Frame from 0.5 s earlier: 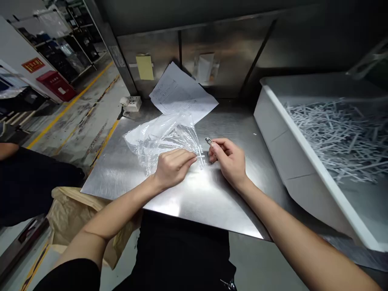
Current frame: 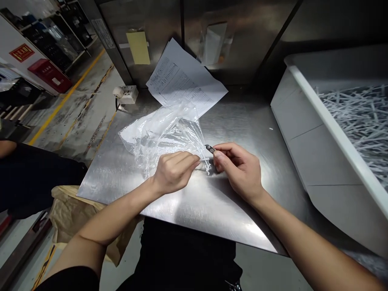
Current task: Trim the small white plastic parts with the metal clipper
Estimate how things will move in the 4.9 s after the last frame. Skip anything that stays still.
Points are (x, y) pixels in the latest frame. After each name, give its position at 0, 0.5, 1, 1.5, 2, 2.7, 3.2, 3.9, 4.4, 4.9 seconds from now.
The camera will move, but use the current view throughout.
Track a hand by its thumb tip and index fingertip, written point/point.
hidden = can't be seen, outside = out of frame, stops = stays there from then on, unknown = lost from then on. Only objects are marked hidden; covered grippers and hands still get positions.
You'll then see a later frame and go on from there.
small metal clipper: (211, 150) (208, 153) (207, 154) (205, 157) (206, 156) (203, 160) (203, 160) (202, 160) (203, 160) (213, 148)
white plastic sprig of small parts: (206, 163) (206, 164) (205, 163) (206, 165) (206, 164) (202, 165) (202, 165) (204, 165) (206, 168) (191, 153)
left hand: (197, 162)/(199, 163) (196, 163)/(198, 166) (197, 163)/(195, 170) (201, 168)/(196, 173) (200, 166)/(198, 170) (199, 165)/(194, 170) (196, 164)/(193, 170) (196, 166)/(193, 173) (199, 169)/(194, 176) (188, 154)/(188, 160)
right hand: (216, 152)/(211, 152) (213, 155)/(209, 154) (212, 156)/(208, 153) (208, 157)/(205, 159) (208, 156)/(206, 158) (207, 161)/(205, 160) (206, 161)/(204, 159) (205, 159)/(204, 161) (204, 159)/(203, 161) (218, 150)/(214, 149)

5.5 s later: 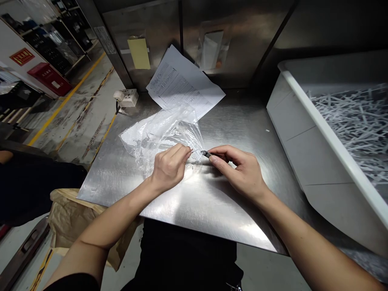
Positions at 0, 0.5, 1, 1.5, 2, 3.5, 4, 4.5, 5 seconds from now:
small metal clipper: (207, 154) (206, 155) (205, 157) (206, 154) (206, 154) (206, 159) (203, 161) (203, 161) (213, 151)
white plastic sprig of small parts: (194, 151) (194, 153) (195, 158) (194, 160) (204, 166) (204, 167) (204, 167) (204, 166) (192, 152)
left hand: (188, 153)/(189, 157) (187, 154)/(189, 158) (191, 158)/(187, 163) (190, 159)/(186, 166) (197, 165)/(192, 173) (199, 168)/(194, 173) (198, 168)/(194, 173) (200, 168)/(194, 174) (189, 155)/(190, 161)
right hand: (211, 156)/(208, 155) (210, 157)/(207, 155) (208, 157)/(205, 158) (209, 154)/(207, 157) (210, 156)/(207, 156) (211, 159)/(207, 158) (207, 162)/(204, 160) (207, 160)/(203, 162) (219, 153)/(214, 152)

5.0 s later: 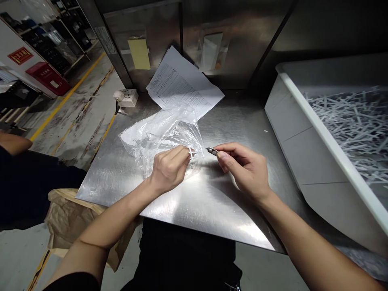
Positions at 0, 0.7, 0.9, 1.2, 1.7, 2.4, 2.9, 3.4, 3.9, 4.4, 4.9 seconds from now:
small metal clipper: (213, 151) (207, 155) (207, 155) (207, 154) (206, 154) (204, 155) (203, 158) stops
white plastic sprig of small parts: (192, 152) (194, 152) (194, 152) (192, 151) (192, 151) (194, 156) (193, 157) (193, 157) (193, 158) stops
right hand: (218, 153)/(213, 151) (212, 159)/(208, 155) (212, 159)/(207, 155) (212, 156)/(207, 153) (211, 158)/(205, 153) (208, 157)/(205, 155) (205, 158)/(202, 159) (208, 161)/(204, 158) (208, 163)/(204, 159) stops

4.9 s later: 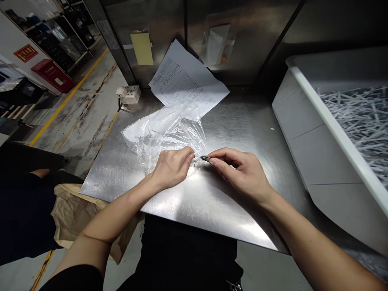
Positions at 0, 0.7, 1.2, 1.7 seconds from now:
small metal clipper: (206, 158) (214, 149) (209, 157) (207, 158)
right hand: (209, 158)/(206, 160) (219, 151)/(215, 150) (213, 159)/(210, 157) (212, 160)/(207, 156)

